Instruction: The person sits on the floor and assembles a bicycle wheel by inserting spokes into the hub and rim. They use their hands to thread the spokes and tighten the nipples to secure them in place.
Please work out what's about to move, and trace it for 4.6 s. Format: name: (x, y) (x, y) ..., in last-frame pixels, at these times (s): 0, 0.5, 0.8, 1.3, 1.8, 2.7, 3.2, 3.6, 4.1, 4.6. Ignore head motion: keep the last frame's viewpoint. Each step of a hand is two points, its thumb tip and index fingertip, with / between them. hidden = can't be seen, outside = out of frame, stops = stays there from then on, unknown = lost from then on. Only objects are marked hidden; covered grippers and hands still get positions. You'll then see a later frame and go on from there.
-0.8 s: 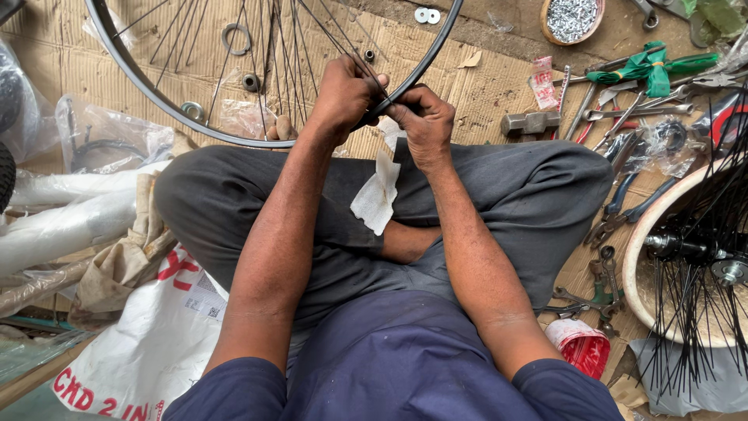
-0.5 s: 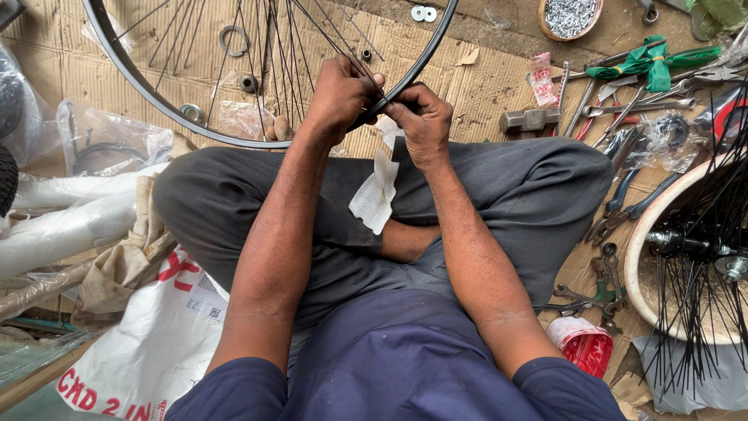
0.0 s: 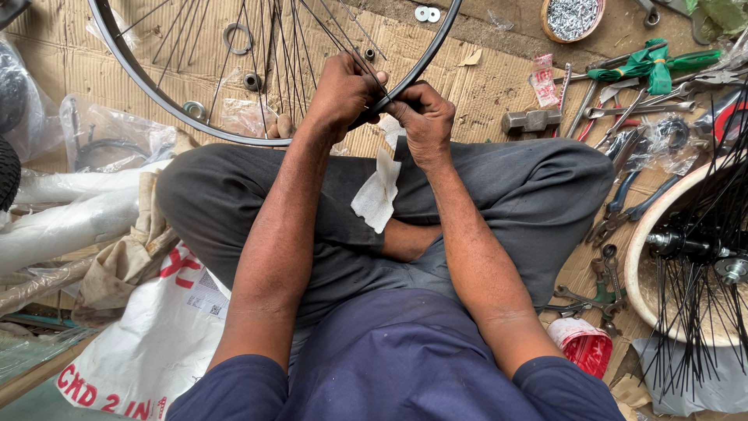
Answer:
left hand: (383, 71)/(371, 78) (382, 71)/(372, 81) (382, 69)/(373, 80) (386, 73)/(375, 85) (380, 82)/(376, 84) (394, 78)/(390, 87) (401, 71)/(390, 85) (399, 70)/(392, 85) (391, 74)/(388, 88) (367, 66)/(371, 73)
right hand: (387, 104)/(393, 101) (387, 105)/(392, 102) (391, 103)/(393, 102) (390, 101)/(397, 99) (389, 102)/(396, 99) (402, 95)/(406, 91) (403, 93)/(408, 91) (402, 94)/(405, 92) (399, 96)/(405, 91) (395, 99)/(403, 95)

